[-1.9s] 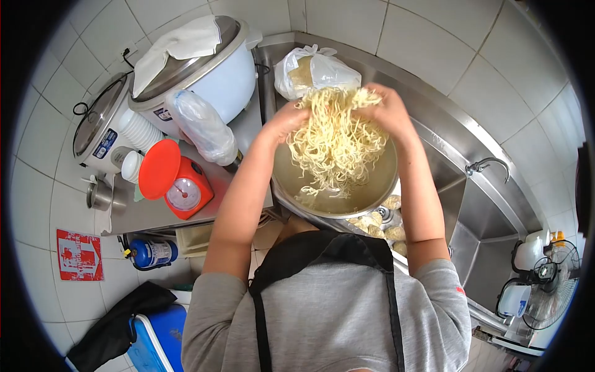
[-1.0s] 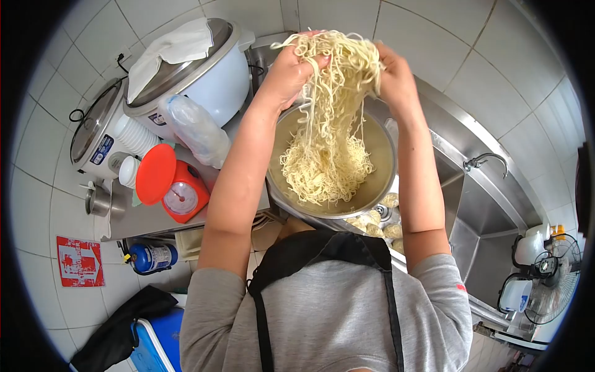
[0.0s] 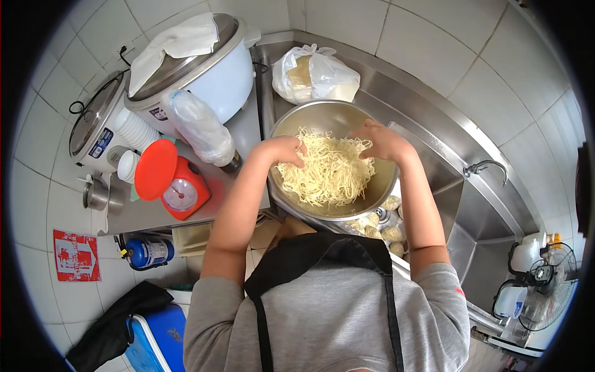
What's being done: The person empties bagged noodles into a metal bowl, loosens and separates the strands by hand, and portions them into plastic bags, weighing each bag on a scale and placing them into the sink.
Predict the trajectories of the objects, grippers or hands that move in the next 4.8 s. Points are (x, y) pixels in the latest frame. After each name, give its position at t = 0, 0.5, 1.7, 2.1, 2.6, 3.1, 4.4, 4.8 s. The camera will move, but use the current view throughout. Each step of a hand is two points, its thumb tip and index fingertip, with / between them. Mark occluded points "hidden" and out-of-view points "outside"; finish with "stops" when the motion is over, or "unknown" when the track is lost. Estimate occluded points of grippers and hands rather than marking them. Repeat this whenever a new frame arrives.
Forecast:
pile of yellow noodles: (326, 169) (331, 168) (328, 169) (329, 173) (336, 152) (335, 160) (332, 168) (323, 169)
left hand: (301, 166)/(303, 152) (324, 153)/(328, 135) (321, 162)/(319, 142) (340, 150)/(319, 146) (354, 117)/(343, 96) (351, 112)/(348, 92) (311, 166)/(306, 148) (322, 122)/(319, 106)
right hand: (364, 150)/(356, 133) (342, 141)/(335, 121) (374, 142)/(368, 139) (346, 156)/(343, 147) (355, 93)/(355, 71) (355, 82)/(365, 77) (370, 113)/(363, 106) (332, 150)/(330, 136)

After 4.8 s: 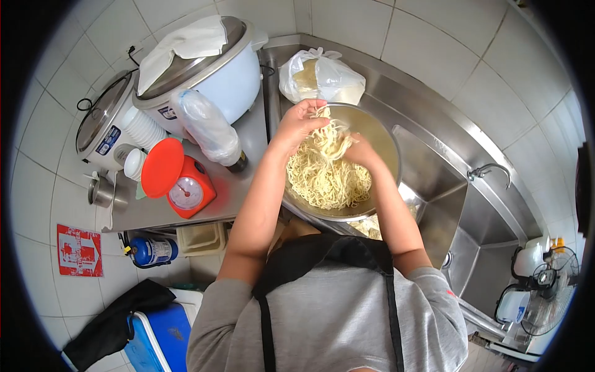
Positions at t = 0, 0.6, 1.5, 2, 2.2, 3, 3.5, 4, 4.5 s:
pile of yellow noodles: (328, 169) (342, 155) (336, 146) (344, 143) (342, 151) (342, 147) (348, 133) (340, 168) (340, 155)
left hand: (327, 123)/(325, 107) (325, 147)/(320, 128) (346, 101)/(342, 92) (371, 59)/(365, 47) (360, 78)/(347, 70) (335, 123)/(339, 114) (359, 79)/(354, 57) (312, 153)/(314, 146) (334, 123)/(339, 117)
right hand: (337, 152)/(336, 138) (391, 71)/(388, 59) (358, 116)/(356, 100) (360, 88)/(357, 75) (373, 76)/(371, 73) (355, 123)/(351, 105) (380, 117)/(377, 91) (357, 139)/(361, 129) (353, 121)/(351, 117)

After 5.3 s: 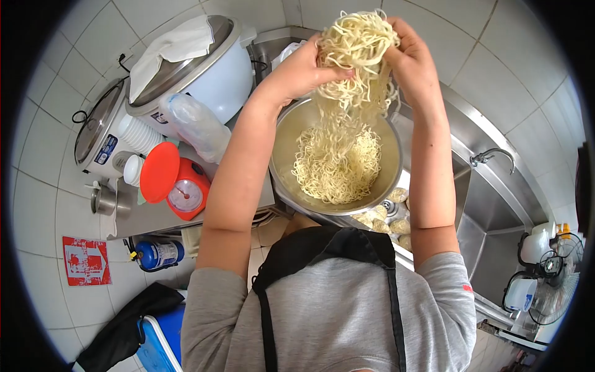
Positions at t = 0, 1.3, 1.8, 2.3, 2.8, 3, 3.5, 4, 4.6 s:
pile of yellow noodles: (344, 121) (335, 164) (336, 151) (340, 124) (338, 140) (338, 136) (338, 163) (335, 141) (338, 145)
left hand: (349, 71)/(347, 46) (321, 171)/(314, 153) (322, 143)/(315, 128) (332, 72)/(326, 46) (321, 73)/(325, 48) (331, 55)/(317, 42) (314, 155)/(315, 129) (330, 74)/(322, 66) (344, 13)/outside
right hand: (377, 43)/(368, 27) (349, 153)/(349, 149) (350, 120)/(348, 112) (366, 82)/(378, 48) (373, 83)/(369, 64) (363, 92)/(364, 73) (371, 163)/(369, 147) (356, 89)/(349, 83) outside

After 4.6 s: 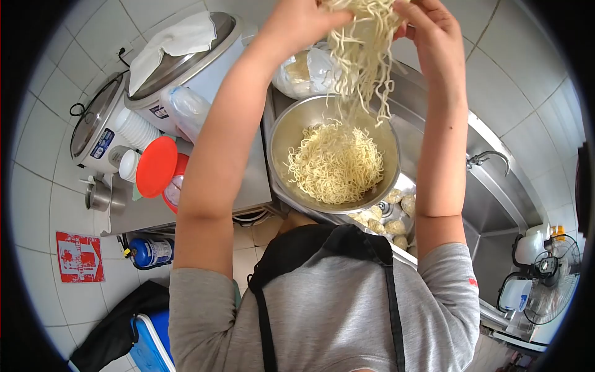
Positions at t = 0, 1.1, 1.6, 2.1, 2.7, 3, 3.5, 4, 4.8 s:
pile of yellow noodles: (340, 139) (336, 161) (333, 133) (343, 142) (335, 155) (333, 157) (332, 149) (348, 102) (325, 150)
large metal bowl: (334, 153) (334, 153) (334, 153) (334, 153) (334, 153) (334, 152) (332, 141) (331, 145) (327, 145)
left hand: (351, 13)/outside (324, 135)/(323, 121) (328, 27)/(335, 13) (315, 112)/(322, 96) (348, 201)/(360, 195) (340, 192)/(364, 178) (338, 140)/(355, 125) (358, 34)/(373, 31) (322, 147)/(320, 133)
right hand: outside (370, 86)/(371, 79) (354, 142)/(352, 123) (378, 4)/outside (346, 107)/(346, 98) (376, 143)/(377, 126) (386, 165)/(389, 140) (386, 169)/(392, 145) (343, 176)/(323, 154)

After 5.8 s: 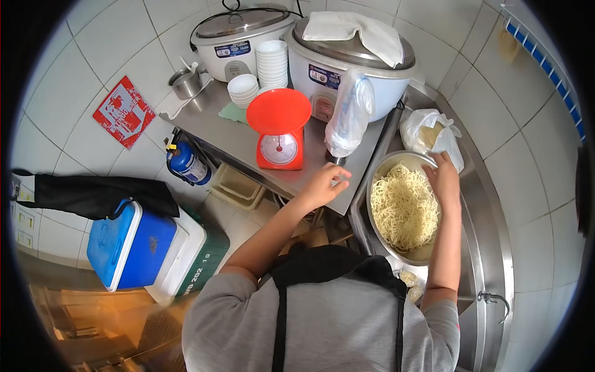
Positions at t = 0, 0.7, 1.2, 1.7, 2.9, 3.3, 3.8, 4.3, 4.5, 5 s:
pile of yellow noodles: (404, 207) (404, 207) (404, 207) (404, 207) (404, 207) (408, 210) (461, 231) stops
small clear plastic bag: (351, 110) (358, 99) (363, 94) (441, 53) (431, 188) (428, 152) (426, 150) (430, 196) (424, 200) (398, 183)
handful of yellow noodles: hidden hidden hidden hidden hidden hidden (524, 168) (538, 148) (509, 158) (406, 201)
left hand: (346, 184)/(347, 173) (346, 165)/(337, 140) (348, 143)/(325, 124) (367, 144)/(348, 123) (417, 182)/(424, 180) (416, 152)/(424, 139) (418, 149)/(420, 139) (431, 195)/(445, 184) (425, 201)/(433, 193) (401, 198)/(411, 187)
right hand: (426, 166)/(431, 156) (394, 81)/(397, 80) (401, 72)/(400, 69) (523, 79)/(517, 79) (440, 206)/(448, 189) (409, 224)/(411, 201) (540, 154)/(542, 136) unknown

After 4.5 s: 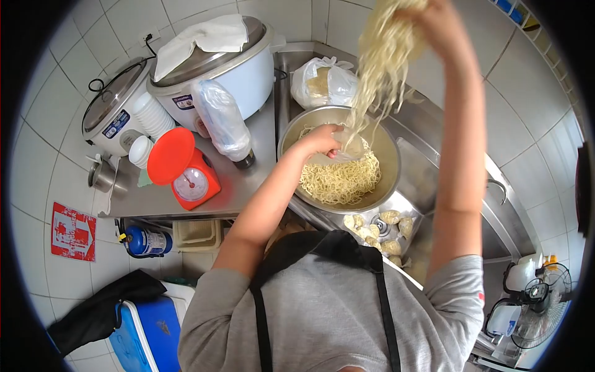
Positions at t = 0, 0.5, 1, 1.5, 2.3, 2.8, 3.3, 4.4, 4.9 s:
small clear plastic bag: (344, 145) (312, 145) (328, 146) (343, 140) (344, 153) (342, 152) (329, 149) (308, 125) (327, 137)
handful of yellow noodles: (384, 51) (325, 158) (331, 149) (351, 156) (343, 166) (340, 165) (325, 166) (302, 146) (319, 156)
handful of yellow noodles: hidden hidden hidden hidden hidden hidden hidden (415, 50) (394, 44)
left hand: (338, 147)/(344, 134) (318, 158)/(324, 142) (331, 138)/(338, 119) (317, 124)/(323, 105) (332, 139)/(342, 125) (327, 133)/(326, 123) (320, 137)/(324, 128) (305, 118)/(293, 94) unknown
right hand: (398, 17)/outside (331, 162)/(325, 146) (341, 142)/(331, 125) (361, 145)/(360, 132) (359, 128)/(351, 127) (360, 128)/(368, 129) (354, 149)/(353, 141) outside unknown

